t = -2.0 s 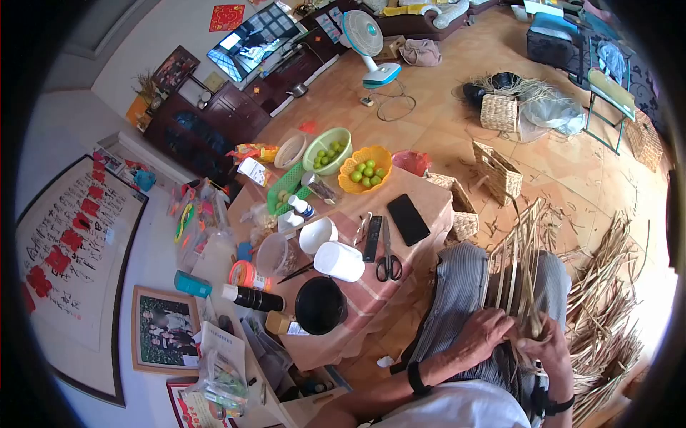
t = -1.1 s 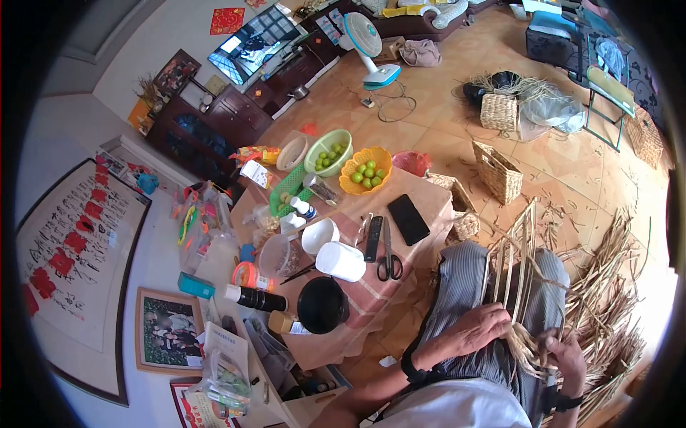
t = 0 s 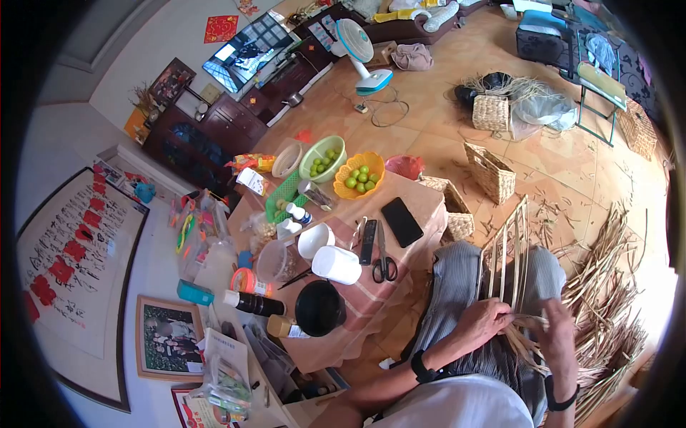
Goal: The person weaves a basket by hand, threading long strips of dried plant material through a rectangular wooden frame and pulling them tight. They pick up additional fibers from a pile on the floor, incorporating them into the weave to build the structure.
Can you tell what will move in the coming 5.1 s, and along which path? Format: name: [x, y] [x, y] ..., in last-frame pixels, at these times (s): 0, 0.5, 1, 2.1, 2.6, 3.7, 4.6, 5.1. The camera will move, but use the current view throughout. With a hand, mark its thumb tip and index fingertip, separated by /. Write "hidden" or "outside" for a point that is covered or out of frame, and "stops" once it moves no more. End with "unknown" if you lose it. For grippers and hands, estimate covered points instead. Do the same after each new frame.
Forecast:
partly woven basket frame: [506, 280] [508, 272] [509, 271] [503, 268] [502, 266] [499, 273] [513, 256] [508, 252]
left hand: [512, 317]/[504, 316] [493, 304]/[507, 292] [501, 334]/[520, 308] [513, 325]/[510, 299] [503, 321]/[500, 315] [498, 342]/[492, 323] [476, 319]/[482, 296] [471, 309]/[471, 282]
right hand: [535, 322]/[540, 308] [527, 330]/[534, 321] [510, 360]/[516, 354] [533, 283]/[532, 287] [518, 298]/[519, 291] [513, 295]/[514, 299] [489, 298]/[492, 293] [492, 288]/[493, 280]

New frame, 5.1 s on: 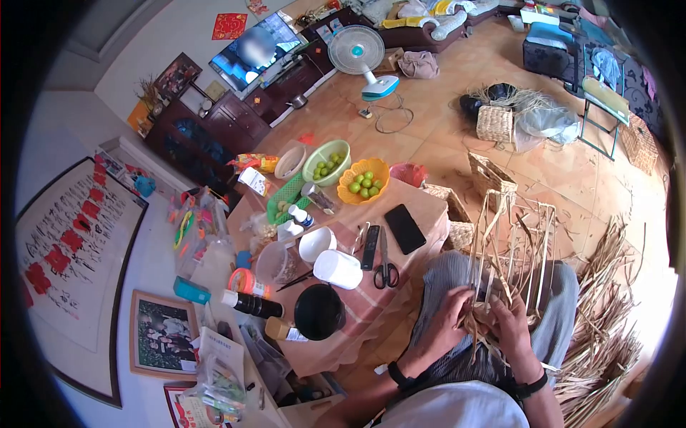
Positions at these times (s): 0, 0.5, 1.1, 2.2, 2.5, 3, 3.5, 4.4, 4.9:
left hand: [472, 317]/[474, 290] [468, 324]/[474, 306] [466, 318]/[472, 305] [465, 314]/[466, 306] [462, 312]/[461, 302] [468, 314]/[469, 307] [475, 308]/[470, 302] [475, 303]/[469, 303] [473, 306]/[474, 300]
right hand: [495, 297]/[495, 289] [492, 303]/[494, 294] [530, 332]/[528, 323] [478, 322]/[479, 309] [485, 327]/[483, 313] [486, 331]/[484, 319] [501, 348]/[501, 336] [497, 337]/[496, 328] [468, 298]/[479, 296]

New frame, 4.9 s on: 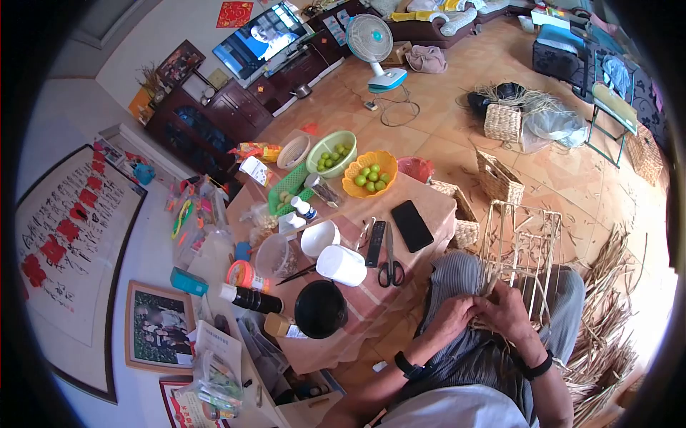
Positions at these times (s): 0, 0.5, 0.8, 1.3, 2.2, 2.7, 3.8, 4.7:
left hand: [481, 309]/[482, 303] [483, 305]/[481, 305] [479, 308]/[483, 298] [482, 310]/[475, 310] [481, 332]/[484, 315] [480, 329]/[486, 311] [458, 320]/[480, 308] [474, 313]/[479, 308]
right hand: [476, 301]/[487, 299] [501, 282]/[500, 289] [494, 270]/[494, 277] [496, 289]/[496, 285] [510, 304]/[511, 295] [510, 278]/[513, 280] [596, 310]/[590, 309] [497, 316]/[502, 309]

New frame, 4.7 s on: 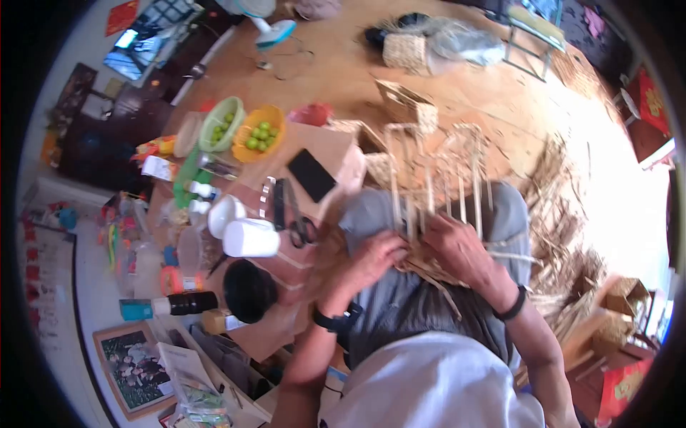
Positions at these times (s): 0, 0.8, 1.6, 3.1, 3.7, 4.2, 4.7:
right hand: [430, 253]/[433, 244] [431, 268]/[432, 261] [408, 365]/[410, 356] [415, 346]/[418, 348] [540, 236]/[536, 251] [521, 274]/[516, 269] [509, 286]/[501, 284]

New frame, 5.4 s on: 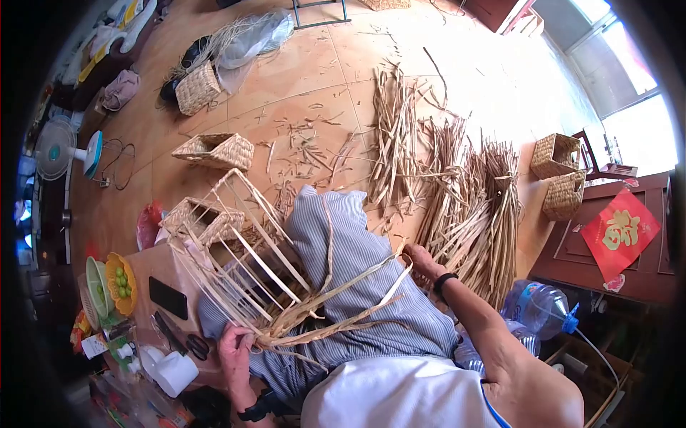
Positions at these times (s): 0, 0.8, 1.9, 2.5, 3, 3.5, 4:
partly woven basket frame: [242, 267] [246, 261] [236, 280] stops
dried plant fiber strip: hidden [391, 189] [317, 300] [318, 292] [323, 298] [322, 298] [310, 294]
left hand: [252, 335]/[250, 335] [253, 329]/[251, 332] [255, 333]/[249, 327] [253, 328]/[242, 314] [249, 333]/[237, 319] [262, 333]/[253, 328] [263, 336]/[254, 331]
right hand: [404, 256]/[404, 255] [387, 211]/[386, 205] [269, 328]/[267, 322] [256, 318]/[260, 316] [256, 325]/[257, 319] [268, 336]/[269, 329] [274, 343]/[268, 340]

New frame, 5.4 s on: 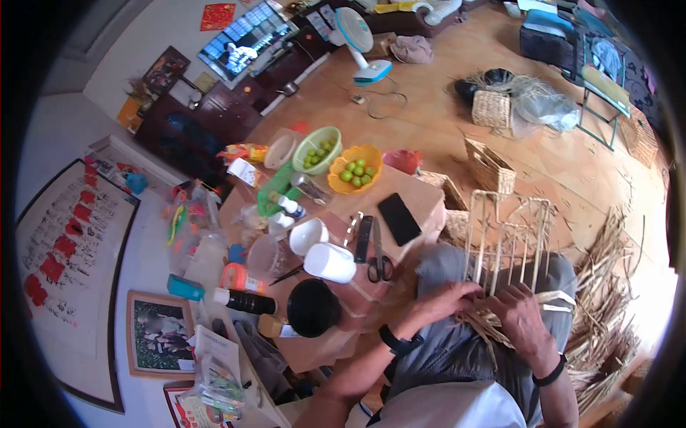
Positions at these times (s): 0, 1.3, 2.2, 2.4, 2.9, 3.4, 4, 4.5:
dried plant fiber strip: [547, 296] [535, 303] [546, 303] [545, 300] [547, 305] [542, 310] [504, 334] [507, 335]
left hand: [470, 305]/[480, 294] [469, 316]/[474, 307] [469, 303]/[470, 299] [471, 305]/[471, 296] [472, 313]/[474, 295] [472, 317]/[477, 305] [470, 321]/[480, 305] [474, 321]/[486, 304]
right hand: [496, 313]/[488, 300] [500, 306]/[490, 319] [480, 309]/[488, 300] [490, 275]/[489, 282] [491, 274]/[490, 276] [490, 285]/[492, 280] [502, 309]/[505, 298] [513, 300]/[510, 317]

